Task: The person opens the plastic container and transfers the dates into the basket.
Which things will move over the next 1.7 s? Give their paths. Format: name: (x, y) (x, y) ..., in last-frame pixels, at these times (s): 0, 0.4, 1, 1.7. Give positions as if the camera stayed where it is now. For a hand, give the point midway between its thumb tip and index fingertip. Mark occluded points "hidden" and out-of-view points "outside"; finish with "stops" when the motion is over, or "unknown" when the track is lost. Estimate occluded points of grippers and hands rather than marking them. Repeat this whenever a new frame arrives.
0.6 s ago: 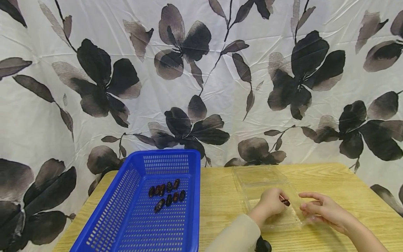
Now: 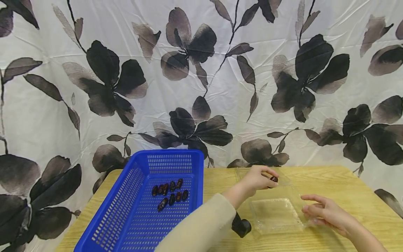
dark brown date: (274, 179) (229, 160) (170, 170) (155, 200)
left hand: (271, 180) (226, 160) (169, 170) (154, 195)

